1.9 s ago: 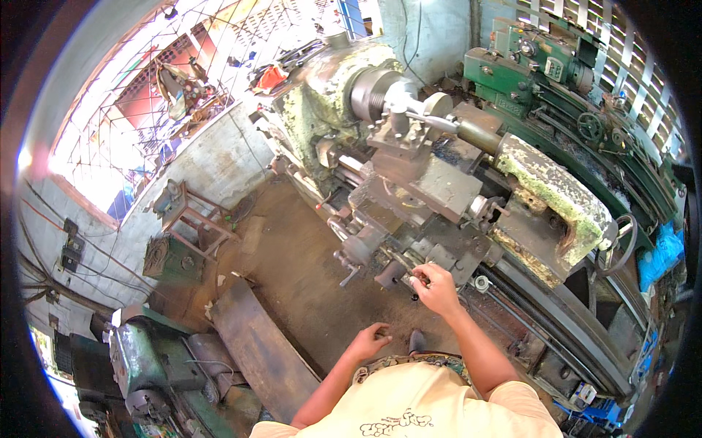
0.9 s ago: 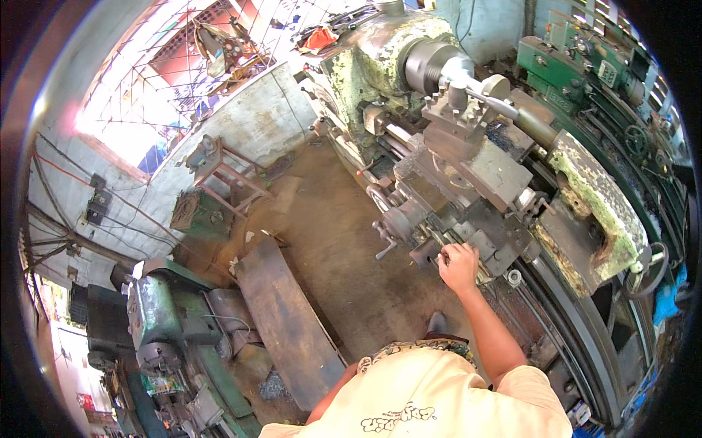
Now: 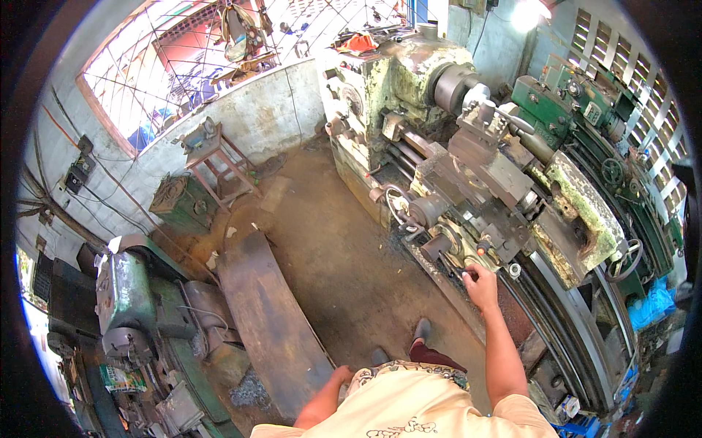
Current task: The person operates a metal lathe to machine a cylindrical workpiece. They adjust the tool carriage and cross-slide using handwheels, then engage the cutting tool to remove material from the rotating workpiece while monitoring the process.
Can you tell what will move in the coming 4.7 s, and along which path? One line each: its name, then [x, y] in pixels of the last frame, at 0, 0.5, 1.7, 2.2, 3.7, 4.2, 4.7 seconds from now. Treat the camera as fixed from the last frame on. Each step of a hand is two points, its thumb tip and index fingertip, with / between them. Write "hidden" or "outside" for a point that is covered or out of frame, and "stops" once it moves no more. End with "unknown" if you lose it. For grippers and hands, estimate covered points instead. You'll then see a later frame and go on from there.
feed lever with spring and red knob: [483, 247] [473, 231] [466, 233] stops
left hand: [359, 375]/[350, 370] [357, 388]/[351, 384] [373, 341]/[367, 340] [370, 354]/[367, 352] stops
right hand: [465, 275]/[468, 270] [468, 236]/[469, 231] stops

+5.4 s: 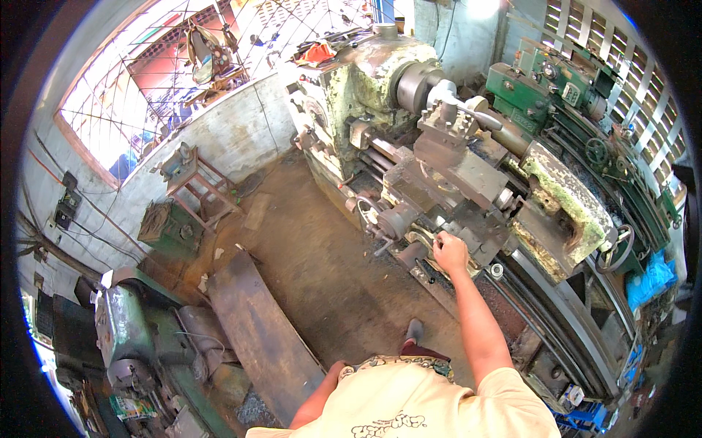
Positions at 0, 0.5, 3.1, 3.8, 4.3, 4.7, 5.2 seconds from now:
feed lever with spring and red knob: [439, 241] hidden [456, 256] stops
lever with black ball knob: [427, 274] [427, 274] [427, 274] [424, 289] [427, 292] stops
left hand: [350, 369]/[352, 366] [347, 387]/[344, 387] unknown
right hand: [436, 241]/[441, 240] [434, 235]/[436, 225] [566, 273]/[554, 234] [428, 286]/[426, 291] [437, 292]/[429, 292] [439, 293]/[431, 291] [445, 298]/[436, 295]

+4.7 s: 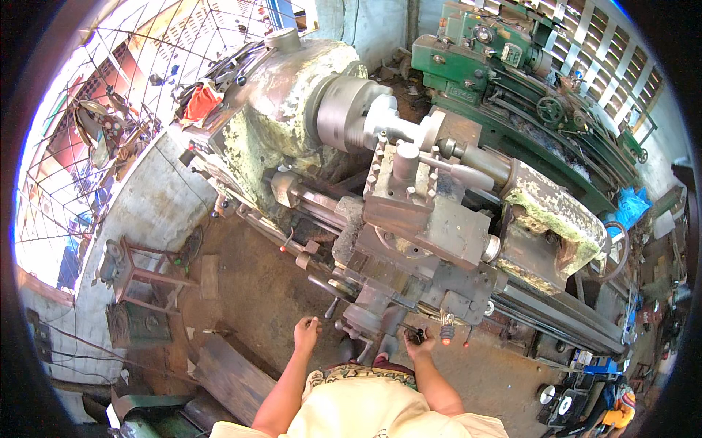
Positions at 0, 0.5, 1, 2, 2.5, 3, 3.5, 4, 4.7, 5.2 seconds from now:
feed lever with spring and red knob: [446, 331] [446, 331] [446, 331] [459, 316] stops
left hand: [316, 318]/[317, 320] [335, 279]/[313, 278] [332, 281]/[310, 283] [333, 279]/[313, 283] [334, 279]/[313, 282] [332, 277]/[309, 280] [332, 278]/[313, 282] stops
right hand: [428, 329]/[419, 329] [436, 331]/[425, 331] [480, 332]/[478, 335] [455, 309]/[459, 309] stops

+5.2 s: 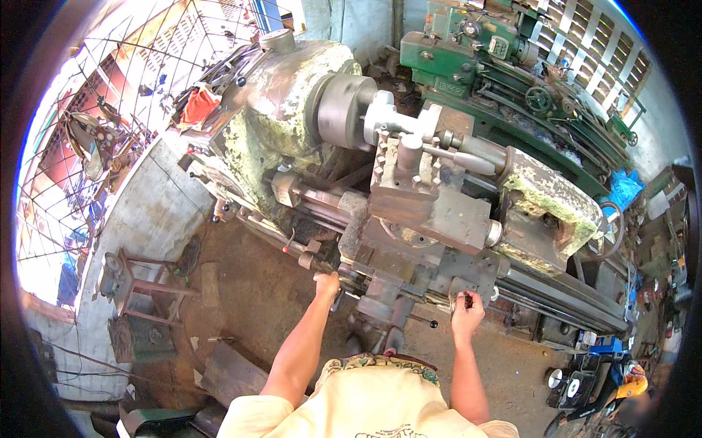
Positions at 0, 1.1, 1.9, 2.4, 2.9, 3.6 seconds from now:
carriage handwheel: [338, 285] [343, 285] [338, 287] [329, 292] stops
feed lever with spring and red knob: [468, 300] [471, 299] [464, 305] [452, 313] stops
lathe carriage with tool post: [406, 178] [418, 177] [409, 177] [387, 187] [376, 195] [379, 191]
left hand: [336, 272]/[321, 279] [339, 271]/[322, 279] [337, 273]/[323, 277] [325, 281]/[311, 283] [323, 286]/[305, 284] [324, 284]/[313, 285]
right hand: [462, 294]/[465, 294] [464, 292]/[467, 292] [458, 300]/[462, 298] [445, 306]/[450, 303] [444, 311]/[449, 306] [443, 312]/[448, 307]

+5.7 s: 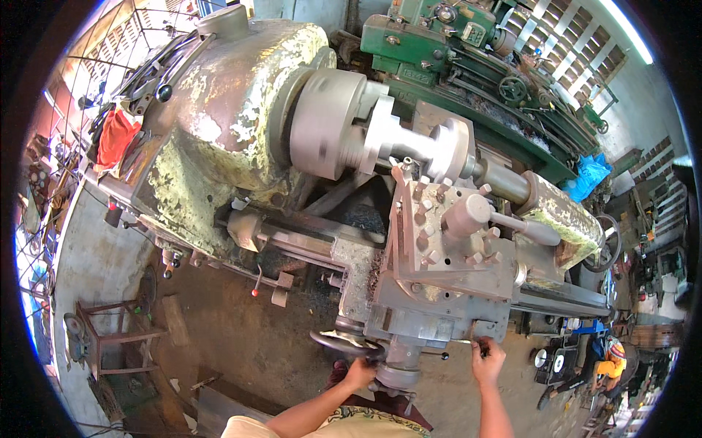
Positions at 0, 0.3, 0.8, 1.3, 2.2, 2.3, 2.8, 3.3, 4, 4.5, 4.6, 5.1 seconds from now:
left hand: [377, 361]/[378, 354] [356, 362]/[359, 362] [254, 288]/[257, 288] [255, 292]/[250, 292] [247, 298]/[239, 295] [246, 298]/[239, 295] [247, 293]/[242, 292] [247, 285]/[245, 290] [250, 287]/[248, 290] [288, 315]/[291, 323] [299, 322]/[305, 330] [318, 326]/[314, 331]
right hand: [477, 344]/[481, 342] [479, 345]/[483, 343] [479, 346]/[484, 343] [478, 351]/[482, 345] [473, 357]/[478, 351] [474, 357]/[477, 351] [479, 355]/[481, 353] [482, 350]/[484, 347] [412, 387]/[442, 368] [383, 399]/[403, 376] [381, 397]/[397, 374] [391, 400]/[397, 375]

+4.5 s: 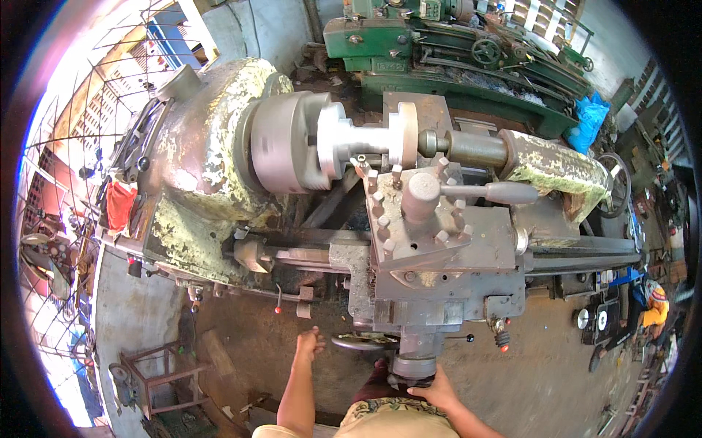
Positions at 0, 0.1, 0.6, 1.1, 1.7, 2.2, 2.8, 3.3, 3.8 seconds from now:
cross-slide crank with dial: [412, 374] [411, 374] [415, 372] [423, 378] [422, 386] [422, 387] [416, 379] hidden hidden
lathe carriage with tool post: [418, 215] [418, 215] [421, 216] [423, 220] [423, 225] [424, 222] [418, 215] [433, 234] [430, 230]
left hand: [313, 325]/[318, 332] [323, 329]/[331, 336] [342, 330]/[339, 335] [350, 340]/[353, 346] [341, 342]/[346, 347] [344, 345]/[346, 348] [348, 339]/[353, 342] [345, 351]/[348, 355] [345, 350]/[348, 352]
right hand: [408, 391]/[427, 365] [407, 389]/[422, 364] [420, 391]/[423, 365] [432, 393]/[433, 379] [403, 388]/[403, 386] [394, 409]/[395, 409] [397, 394]/[430, 385] [417, 394]/[436, 387] [427, 368]/[433, 364]

